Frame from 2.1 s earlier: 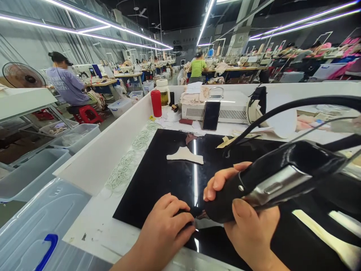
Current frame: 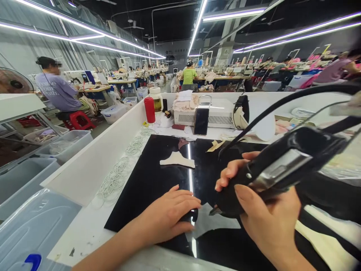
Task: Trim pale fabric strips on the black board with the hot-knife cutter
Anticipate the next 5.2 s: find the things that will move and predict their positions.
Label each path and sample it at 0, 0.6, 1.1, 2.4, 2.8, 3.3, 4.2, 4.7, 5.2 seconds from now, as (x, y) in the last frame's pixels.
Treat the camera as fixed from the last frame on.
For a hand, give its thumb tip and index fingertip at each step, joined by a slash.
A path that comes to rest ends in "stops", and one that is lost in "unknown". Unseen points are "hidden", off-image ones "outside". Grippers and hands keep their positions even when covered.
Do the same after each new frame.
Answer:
black hot-knife cutter: (274, 172) (261, 175) (270, 186) (302, 181) (289, 178) (275, 178) (287, 191) (284, 191) (278, 192)
thin translucent fabric piece: (209, 221) (208, 224) (205, 229) (201, 207) (199, 211) (199, 217) stops
left hand: (194, 230)/(203, 211) (203, 250)/(210, 209) (204, 255)/(211, 206) (176, 197)/(180, 201) (183, 196)/(190, 199) (210, 255)/(211, 211) stops
right hand: (235, 181)/(247, 159) (227, 186)/(234, 167) (232, 192)/(235, 174) (262, 183)/(268, 167) (251, 181)/(258, 167) (238, 183)/(247, 169) (242, 193)/(249, 176) (245, 194)/(253, 176) (238, 192)/(245, 178)

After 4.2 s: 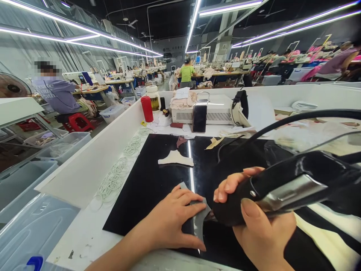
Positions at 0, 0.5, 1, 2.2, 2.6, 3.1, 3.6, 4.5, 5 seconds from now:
black hot-knife cutter: (282, 188) (279, 188) (273, 190) hidden (288, 180) (270, 186) (270, 178) (270, 192) (273, 200)
thin translucent fabric piece: (199, 216) (200, 217) (200, 216) (203, 202) (207, 210) (203, 210) (202, 211) (201, 215) (200, 219)
left hand: (207, 253)/(212, 208) (208, 252)/(211, 208) (210, 254)/(212, 208) (199, 218)/(199, 215) (197, 219)/(203, 216) (198, 224)/(204, 216) (197, 223)/(205, 217) (198, 241)/(207, 221) (200, 249)/(211, 222)

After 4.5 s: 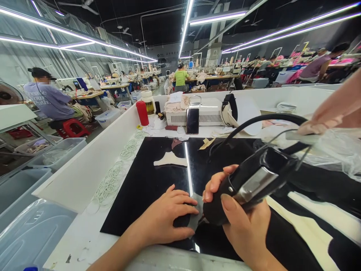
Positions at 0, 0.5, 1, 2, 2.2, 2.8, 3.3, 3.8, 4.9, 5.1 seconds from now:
black hot-knife cutter: (248, 183) (247, 189) (261, 189) (266, 171) (263, 171) (271, 166) (279, 163) (276, 163) outside outside
left hand: (193, 237)/(201, 217) (195, 244)/(204, 217) (198, 242)/(198, 221) (204, 248)/(207, 219) (204, 248)/(206, 219) (205, 246)/(205, 219) (205, 245)/(205, 220) (202, 241)/(205, 220) (184, 207)/(187, 207) (187, 204)/(186, 203)
right hand: (218, 189)/(225, 174) (216, 199)/(222, 179) (224, 184)/(230, 173) (233, 177)/(241, 165) (230, 178)/(238, 165) (236, 170)/(246, 161) (242, 165)/(252, 157) (239, 166)/(251, 158) (229, 194)/(225, 187) (194, 193)/(185, 182)

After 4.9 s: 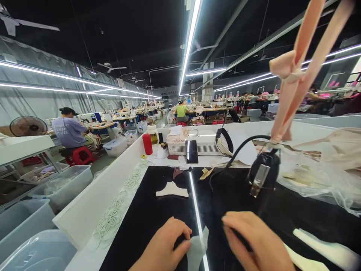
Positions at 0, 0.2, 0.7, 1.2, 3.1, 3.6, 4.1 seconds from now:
thin translucent fabric piece: (197, 248) (195, 251) (173, 197) (172, 189) stops
left hand: (187, 246)/(190, 246) (190, 240)/(188, 240) (175, 196)/(172, 185) (169, 188)/(170, 176) unknown
right hand: (225, 226)/(220, 217) (195, 227)/(187, 213) (184, 193)/(183, 197) (178, 187)/(179, 189) unknown

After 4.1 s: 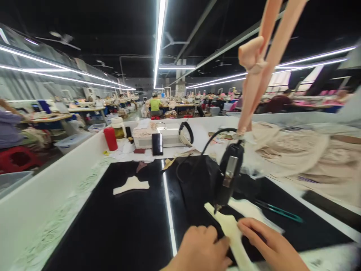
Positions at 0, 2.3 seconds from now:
thin translucent fabric piece: (231, 232) (164, 250)
left hand: (236, 264)/(227, 245) (163, 236)/(166, 234)

